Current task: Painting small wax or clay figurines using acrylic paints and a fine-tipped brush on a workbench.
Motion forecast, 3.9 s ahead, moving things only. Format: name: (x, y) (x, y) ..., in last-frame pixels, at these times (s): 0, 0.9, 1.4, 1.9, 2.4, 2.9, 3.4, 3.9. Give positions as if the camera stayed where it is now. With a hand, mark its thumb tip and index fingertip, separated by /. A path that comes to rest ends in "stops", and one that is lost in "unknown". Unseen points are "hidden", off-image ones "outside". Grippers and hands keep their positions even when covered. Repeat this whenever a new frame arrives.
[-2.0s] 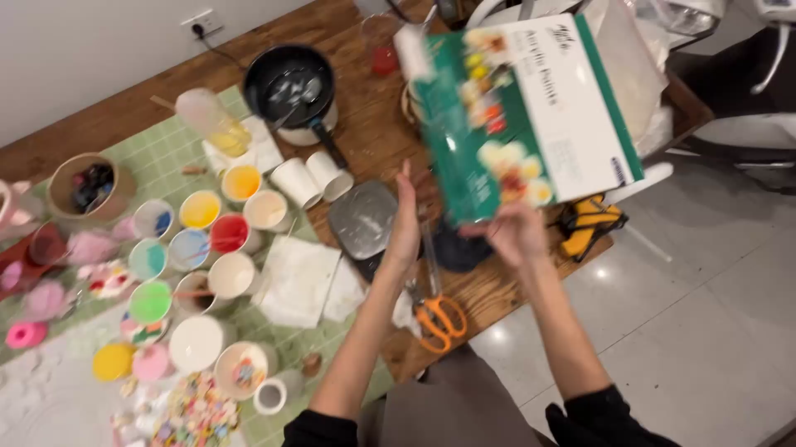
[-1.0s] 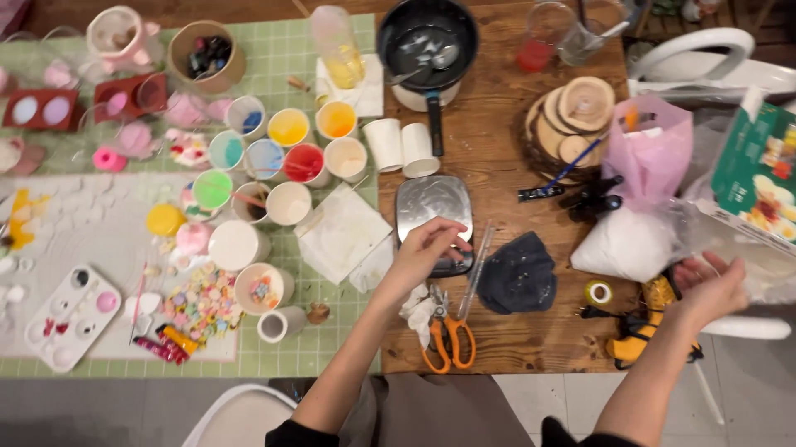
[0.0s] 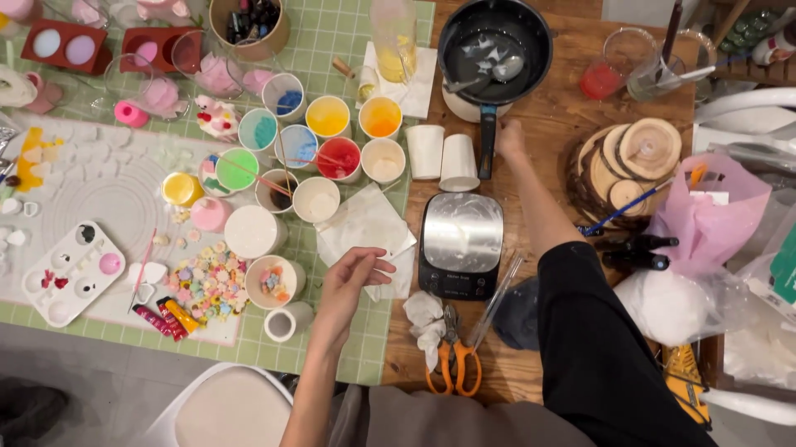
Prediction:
black saucepan with spoon: (495, 52) (495, 52) (496, 57) (460, 142) (387, 230) (379, 238) (374, 246) (363, 249)
left hand: (370, 257)/(385, 255) (380, 235)/(393, 234) (360, 271)/(375, 268) (310, 311)/(326, 305) (256, 337)/(274, 328) (178, 364)/(198, 356) (165, 361)/(185, 355) (125, 331)/(143, 327)
right hand: (494, 121)/(494, 127) (513, 121)/(496, 137) (487, 136)/(486, 151) (483, 256)/(485, 272) (402, 338)/(403, 349) (366, 339)/(364, 350) (348, 345)/(350, 347) (237, 377)/(240, 366)

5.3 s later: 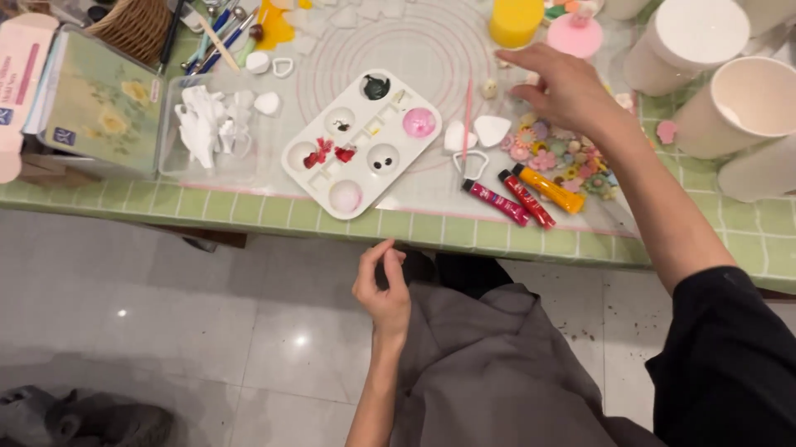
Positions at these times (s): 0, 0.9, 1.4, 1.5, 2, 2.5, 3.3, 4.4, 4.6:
pink fine-tipped paintbrush: (468, 124) (480, 79) (490, 46) (512, 48) (737, 92) outside outside (675, 145) (704, 142)
white paper towel roll: (761, 174) (761, 174) (761, 174) (761, 174) (761, 174) (761, 174) outside (788, 208) (795, 209)
left hand: (389, 252)/(390, 240) (468, 122)/(467, 124) (480, 69)/(486, 79) (511, 54)/(516, 69) (760, 124)/(765, 118) outside outside (730, 193)/(687, 193) (771, 233)/(711, 203)
right hand: (514, 90)/(500, 50) (538, 124)/(527, 105) (573, 158)/(565, 141) (611, 179)/(608, 161) outside outside outside/(783, 193) (746, 202)/(739, 190) (771, 199)/outside

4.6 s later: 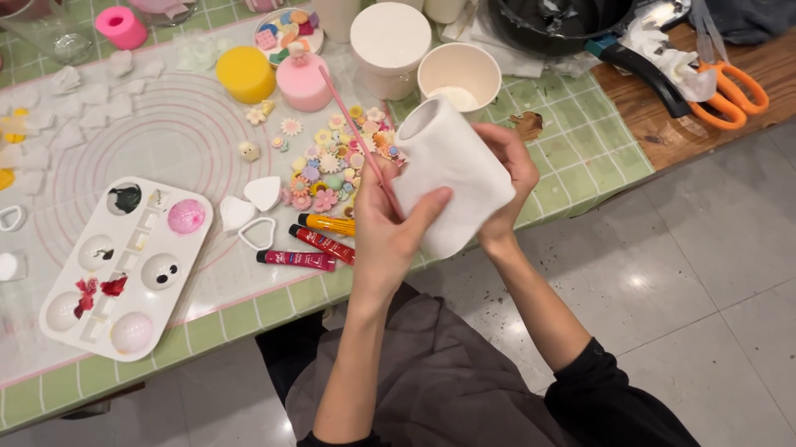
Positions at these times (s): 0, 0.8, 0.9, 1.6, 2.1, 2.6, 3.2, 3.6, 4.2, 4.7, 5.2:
pink fine-tipped paintbrush: (361, 143) (261, 144) (251, 152) (318, 114) (291, 128) (244, 256) (279, 316) (224, 316) (231, 338) (253, 297) (226, 327)
white paper towel roll: (454, 161) (563, 156) (617, 176) (729, 106) (673, 108) hidden hidden hidden hidden hidden hidden
white tissue sheet: (435, 217) (400, 248) (376, 235) (402, 195) (377, 198) (434, 194) (390, 231) (404, 178) (352, 261) (350, 251) (348, 261)
left hand: (447, 189)/(399, 186) (327, 220)/(316, 207) (306, 214)/(291, 203) (376, 164)/(352, 162) (362, 175)/(339, 173) (233, 257)/(263, 246) (297, 275)/(317, 272) (220, 312)/(247, 311) (244, 332)/(281, 309) (246, 294)/(270, 294) (211, 338)/(245, 315)
right hand: (466, 151)/(475, 128) (580, 145)/(575, 122) (640, 169)/(627, 149) outside/(779, 83) (418, 216)/(408, 207) (435, 202)/(444, 161) (375, 240)/(380, 209) (393, 207)/(378, 202) (371, 242)/(361, 212) (373, 236)/(358, 228) (373, 233)/(368, 213)

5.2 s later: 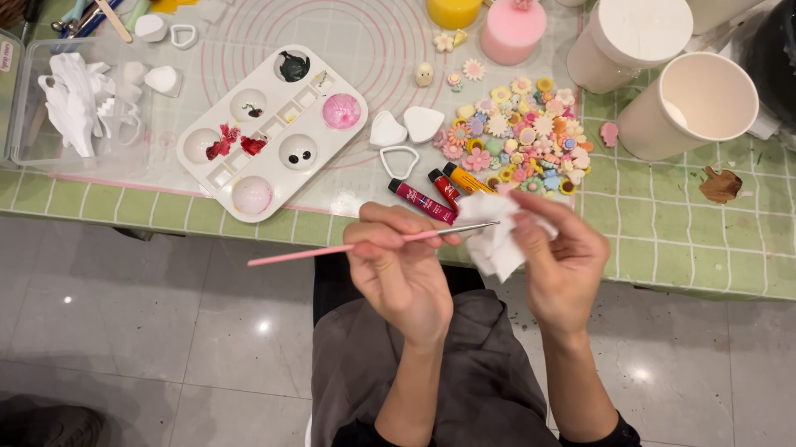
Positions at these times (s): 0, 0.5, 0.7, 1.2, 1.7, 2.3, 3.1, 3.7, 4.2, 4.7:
pink fine-tipped paintbrush: (373, 243) (391, 241) (404, 209) (326, 180) (274, 146) (215, 183) (282, 177) (295, 169) (295, 166) (307, 158)
white tissue sheet: (498, 233) (500, 231) (493, 244) (661, 182) (634, 171) (652, 179) stops
yellow paint tube: (469, 181) (469, 181) (469, 181) (469, 181) (469, 181) (469, 181) (470, 190) (452, 186) (474, 201) (475, 194)
small black paint tube cap: (449, 169) (449, 169) (449, 169) (449, 169) (449, 169) (449, 169) (449, 163) (439, 171) (441, 172) (444, 152)
left hand: (359, 247)/(393, 240) (449, 231)/(451, 221) (410, 208)/(431, 211) (333, 171)/(347, 173) (280, 131)/(308, 127) (227, 165)/(272, 163) (298, 180)/(337, 205) (308, 170)/(345, 197) (310, 169)/(345, 197) (326, 163)/(354, 193)
right hand: (530, 217)/(533, 193) (521, 212)/(523, 204) (513, 220)/(512, 212) (670, 176)/(690, 164) (628, 181)/(646, 172) (550, 171)/(555, 162) (450, 179)/(456, 163) (422, 193)/(432, 176) (450, 177)/(451, 160) (446, 167)/(446, 148)

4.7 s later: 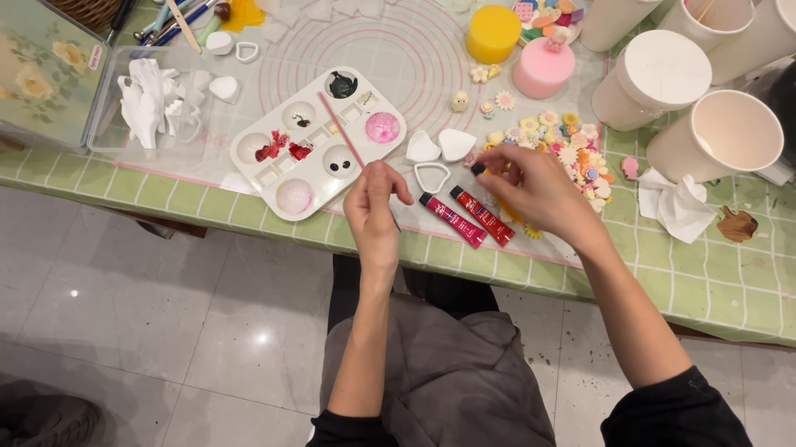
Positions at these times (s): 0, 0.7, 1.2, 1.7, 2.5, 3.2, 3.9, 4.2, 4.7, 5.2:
pink fine-tipped paintbrush: (358, 159) (437, 158) (436, 175) (444, 176) (446, 165) (451, 179) (467, 206) (494, 208) (464, 204) (430, 188)
yellow paint tube: (510, 205) (453, 200) (493, 214) (508, 209) (448, 200) (456, 208) (467, 219) (480, 234) (465, 260) (447, 252)
small black paint tube cap: (479, 169) (479, 180) hidden hidden hidden hidden hidden hidden (491, 233) (473, 229)
left hand: (375, 165)/(396, 195) (469, 201)/(433, 200) (429, 215)/(423, 201) (437, 220)/(429, 205) (461, 204)/(434, 196) (463, 212)/(434, 209) (474, 225)/(451, 222) (491, 242)/(472, 229) (469, 239)/(470, 253) (470, 265)/(451, 236)
right hand: (481, 181)/(482, 164) (481, 177)/(477, 174) (497, 170)/(512, 188) (498, 166)/(507, 168) (467, 187)/(463, 180) (473, 194)/(470, 191) (473, 203)/(474, 206) (489, 209)/(483, 225) (486, 236)/(488, 235) (479, 237)/(462, 213)

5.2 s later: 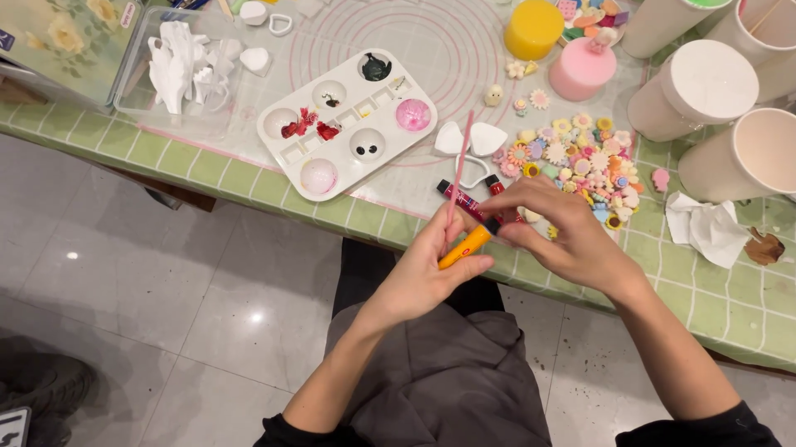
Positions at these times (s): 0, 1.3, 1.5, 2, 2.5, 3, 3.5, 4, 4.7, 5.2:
pink fine-tipped paintbrush: (456, 180) (392, 167) (391, 162) (300, 82) (342, 76) (345, 81) (325, 64) (398, 99) (426, 117) (467, 128)
yellow paint tube: (464, 247) (414, 246) (416, 233) (338, 153) (334, 123) (336, 125) (327, 114) (432, 187) (448, 213) (464, 209)
small black paint tube cap: (493, 226) (456, 226) (455, 222) (476, 176) (475, 179) (476, 182) (477, 172) (485, 174) (491, 197) (505, 203)
left hand: (490, 261)/(473, 230) (426, 231)/(395, 220) (433, 235)/(396, 218) (352, 156)/(310, 135) (321, 125)/(323, 96) (318, 123)/(325, 97) (329, 123)/(311, 89) (447, 191)/(401, 170) (462, 205)/(421, 177) (484, 218)/(443, 192)
right hand: (500, 234)/(486, 208) (456, 253)/(453, 216) (458, 226)/(452, 208) (474, 188)/(474, 164) (476, 188)/(474, 170) (478, 189)/(474, 171) (481, 181)/(476, 163) (491, 187)/(485, 164) (501, 201)/(493, 185) (520, 194)/(528, 223)

